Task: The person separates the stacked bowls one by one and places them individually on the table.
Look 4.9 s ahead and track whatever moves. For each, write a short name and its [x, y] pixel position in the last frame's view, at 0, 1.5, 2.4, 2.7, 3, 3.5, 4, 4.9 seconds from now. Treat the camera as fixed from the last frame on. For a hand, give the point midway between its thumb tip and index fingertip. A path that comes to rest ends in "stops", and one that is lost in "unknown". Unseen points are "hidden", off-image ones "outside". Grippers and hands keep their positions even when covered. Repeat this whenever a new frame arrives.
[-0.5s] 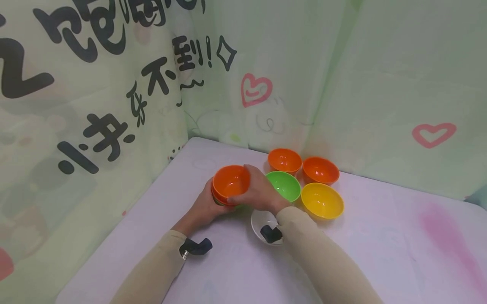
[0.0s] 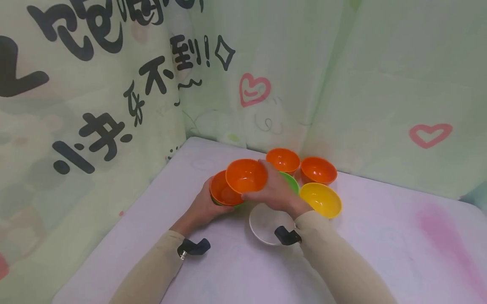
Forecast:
orange plastic bowl: [247, 177] [329, 233] [323, 240] [324, 240] [323, 241] [322, 241] [332, 240] [332, 240]
right hand: [256, 176] [331, 229] [326, 235] [325, 235] [324, 237] [325, 236] [326, 211] [254, 179]

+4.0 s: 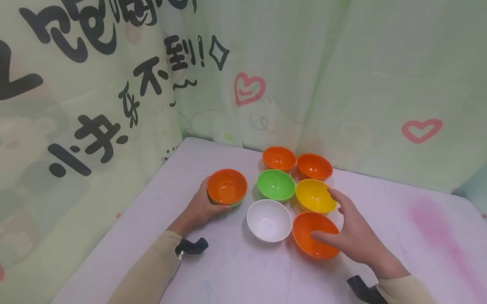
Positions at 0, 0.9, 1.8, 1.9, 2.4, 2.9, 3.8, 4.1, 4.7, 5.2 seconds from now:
orange plastic bowl: [227, 187] [227, 187] [226, 186] [226, 186] [230, 181] [251, 180] [314, 196] [337, 200] [363, 211] [366, 221]
right hand: [322, 207] [251, 177] [234, 189] [235, 188] [241, 181] [261, 178] [320, 195] [342, 200] [369, 210] [373, 219]

